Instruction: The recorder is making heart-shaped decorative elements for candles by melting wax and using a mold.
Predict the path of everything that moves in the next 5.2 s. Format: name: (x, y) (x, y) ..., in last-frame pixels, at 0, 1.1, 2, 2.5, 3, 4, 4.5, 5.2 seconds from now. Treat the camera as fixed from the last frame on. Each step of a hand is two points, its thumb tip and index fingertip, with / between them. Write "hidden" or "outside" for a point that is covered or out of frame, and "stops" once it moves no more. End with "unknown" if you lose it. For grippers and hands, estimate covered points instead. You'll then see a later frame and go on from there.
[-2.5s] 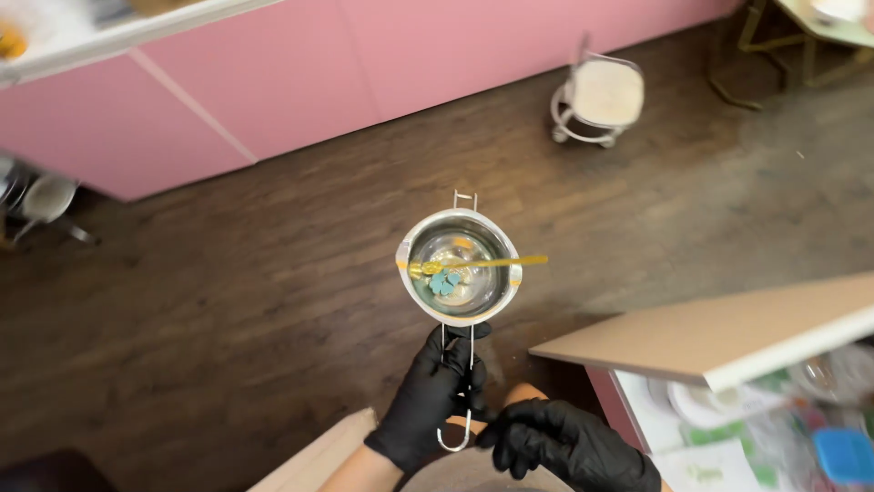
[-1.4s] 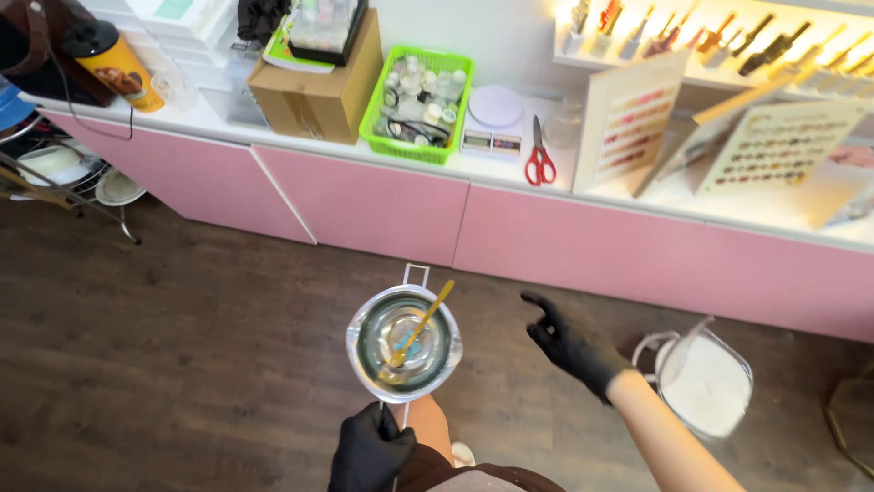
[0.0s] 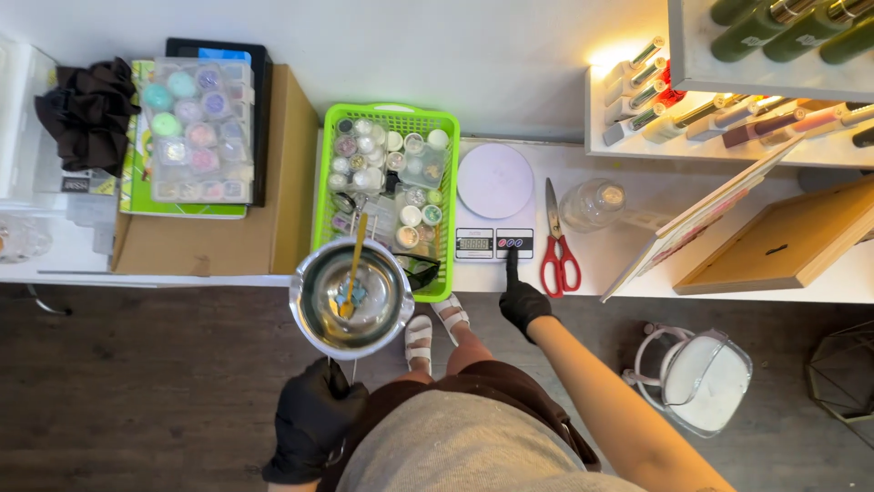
steel melting pot with wire handle: (351, 297) (447, 229) (486, 199) (513, 194) (513, 194) (505, 217) (459, 334) outside
long gold stirring spoon: (355, 264) (460, 215) (498, 195) (523, 191) (523, 191) (518, 213) (484, 319) outside
left hand: (363, 389)/(341, 393) (435, 300)/(420, 280) (461, 251)/(450, 224) (338, 203)/(355, 210) (326, 237)/(354, 249) (466, 259)/(457, 231) (414, 387)/(407, 367) outside
right hand: (506, 297)/(520, 251) (511, 317)/(525, 290) (524, 316)/(523, 331) (531, 318)/(530, 326) (560, 335)/(571, 323) (516, 323)/(510, 284) (536, 332)/(541, 323) (345, 385)/(324, 377)

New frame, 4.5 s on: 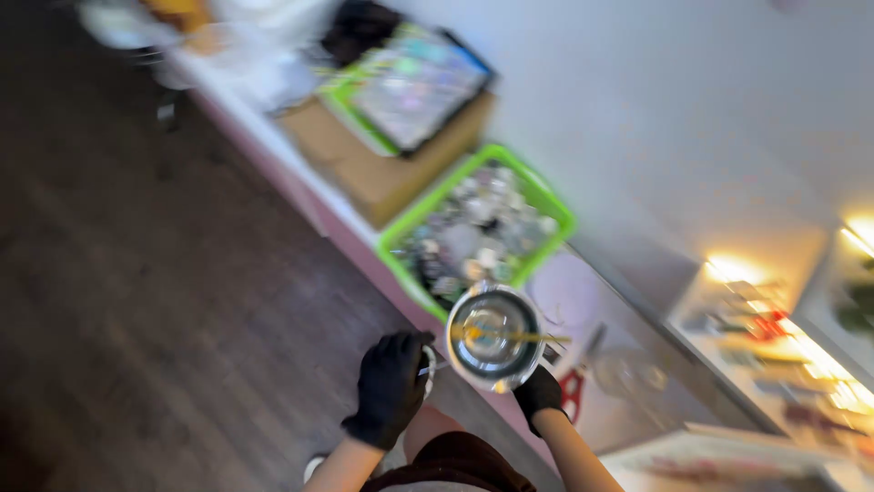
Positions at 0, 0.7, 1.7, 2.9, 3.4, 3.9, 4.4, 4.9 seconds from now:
steel melting pot with wire handle: (494, 336) outside outside outside outside stops
long gold stirring spoon: (512, 336) outside outside outside outside stops
left hand: (424, 361)/(429, 340) outside outside outside unknown
right hand: (517, 377)/(523, 371) (325, 329)/(307, 311) outside outside outside outside outside outside

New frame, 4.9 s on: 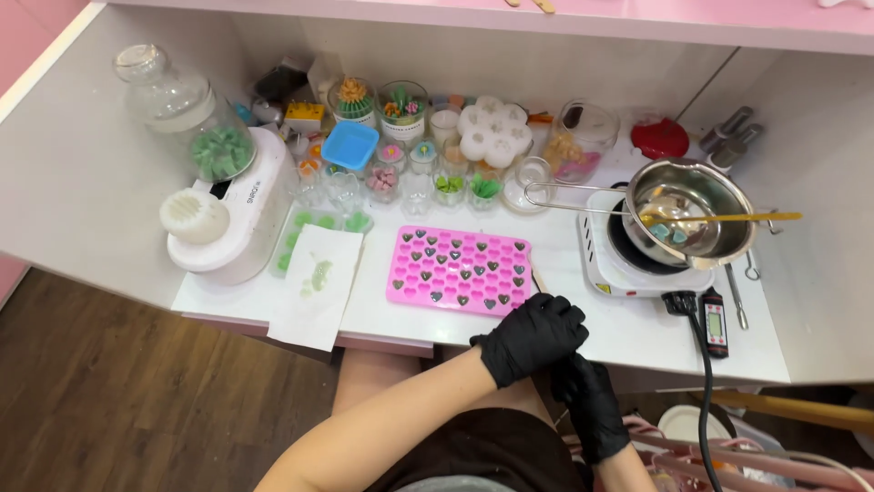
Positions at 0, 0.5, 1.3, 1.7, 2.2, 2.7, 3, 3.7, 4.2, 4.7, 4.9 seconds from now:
curved metal tweezers: (538, 283) (538, 283) (524, 245) (536, 225) (570, 283) (449, 243) (429, 233) (425, 232) (426, 231) (434, 234) (444, 232)
left hand: (567, 341)/(567, 334) (574, 309)/(565, 314) (585, 315)/(576, 313) (607, 333)/(598, 318) (457, 325)/(460, 304) (417, 312)/(412, 289) (429, 298)/(417, 287) (434, 291)/(420, 288) stops
right hand: (575, 358)/(559, 357) (578, 393)/(559, 392) (634, 361)/(638, 344) (621, 328)/(609, 306) (588, 305)/(592, 291) (480, 272)/(474, 260) (463, 261)/(462, 253) (461, 263)/(458, 256) (461, 262)/(457, 257) (466, 261)/(463, 255) (473, 262)/(475, 250)

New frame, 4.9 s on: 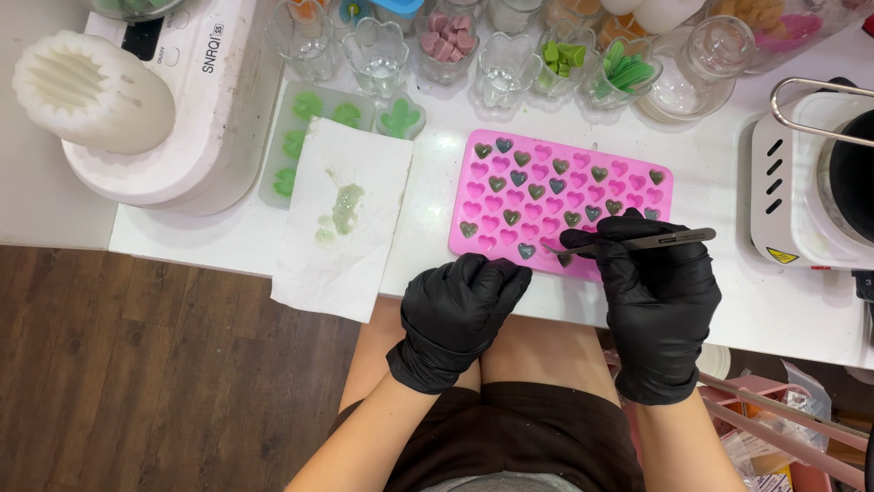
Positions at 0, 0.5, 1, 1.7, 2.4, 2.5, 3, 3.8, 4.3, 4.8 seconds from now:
curved metal tweezers: (634, 245) (615, 241) (583, 288) (595, 283) (598, 287) (598, 287) (591, 299) (635, 309) (610, 299) (619, 198)
right hand: (601, 248)/(612, 230) (592, 243)/(600, 237) (583, 278)/(566, 270) (585, 267)/(572, 257) (594, 270)/(574, 256) (598, 272)/(577, 256) (599, 308)/(567, 286) (620, 300)/(598, 284) (609, 280)/(597, 268) (602, 205)/(607, 191)

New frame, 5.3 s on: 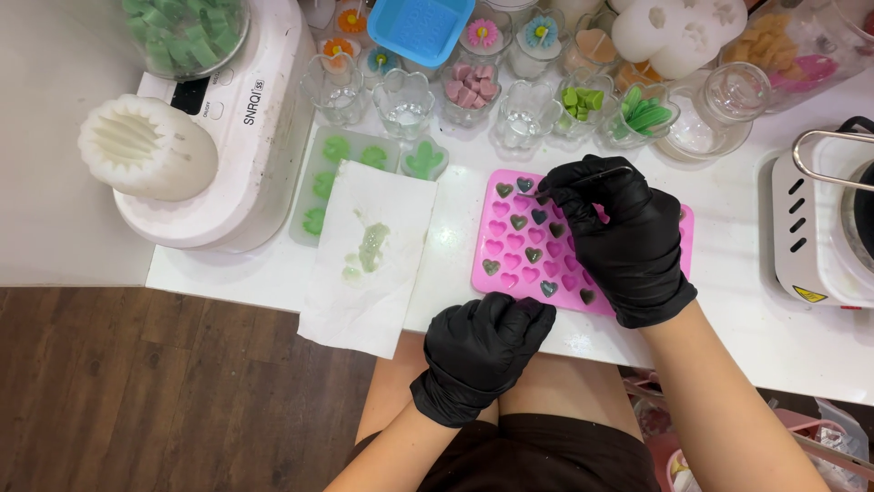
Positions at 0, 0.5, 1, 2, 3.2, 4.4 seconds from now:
curved metal tweezers: (580, 180) (580, 181) (580, 177) (603, 169) (679, 329) (702, 315)
right hand: (560, 192)/(565, 178) (563, 185)/(568, 177) (565, 187)/(563, 176) (581, 179)/(586, 172) (656, 320)/(652, 309) (683, 304)/(672, 300)

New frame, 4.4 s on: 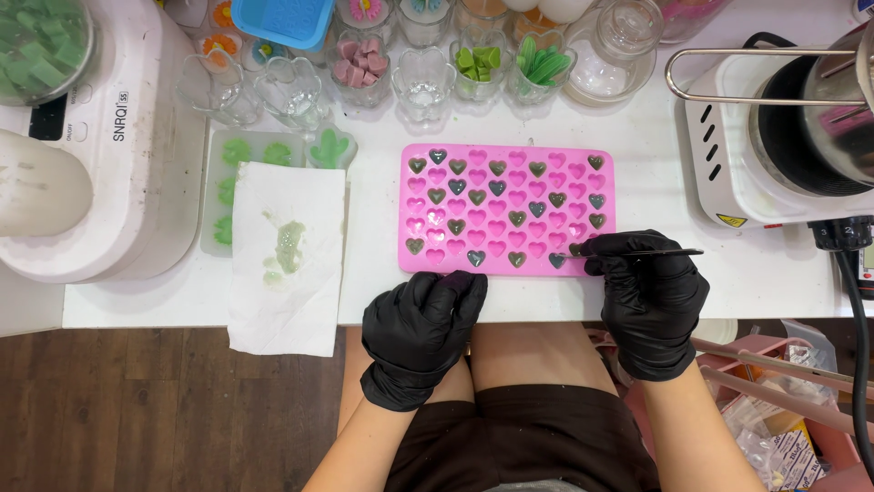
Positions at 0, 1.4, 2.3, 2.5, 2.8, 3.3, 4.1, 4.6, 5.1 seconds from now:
curved metal tweezers: (634, 254) (627, 276) (619, 270) (616, 269) (612, 258) (659, 215) (634, 201) (641, 216) (641, 216)
left hand: (472, 276)/(458, 274) (469, 275)/(458, 273) (472, 276)/(460, 271) (472, 275)/(460, 270) (473, 274)/(461, 272) (469, 278)/(460, 273) (471, 262)/(468, 249) (478, 262)/(474, 256) (603, 314)/(620, 304)
right hand: (615, 248)/(604, 245) (605, 266)/(599, 255) (603, 257)/(593, 253) (596, 253)/(593, 252) (598, 254)/(591, 249) (653, 221)/(653, 198) (637, 250)/(652, 203) (645, 278)/(659, 226) outside

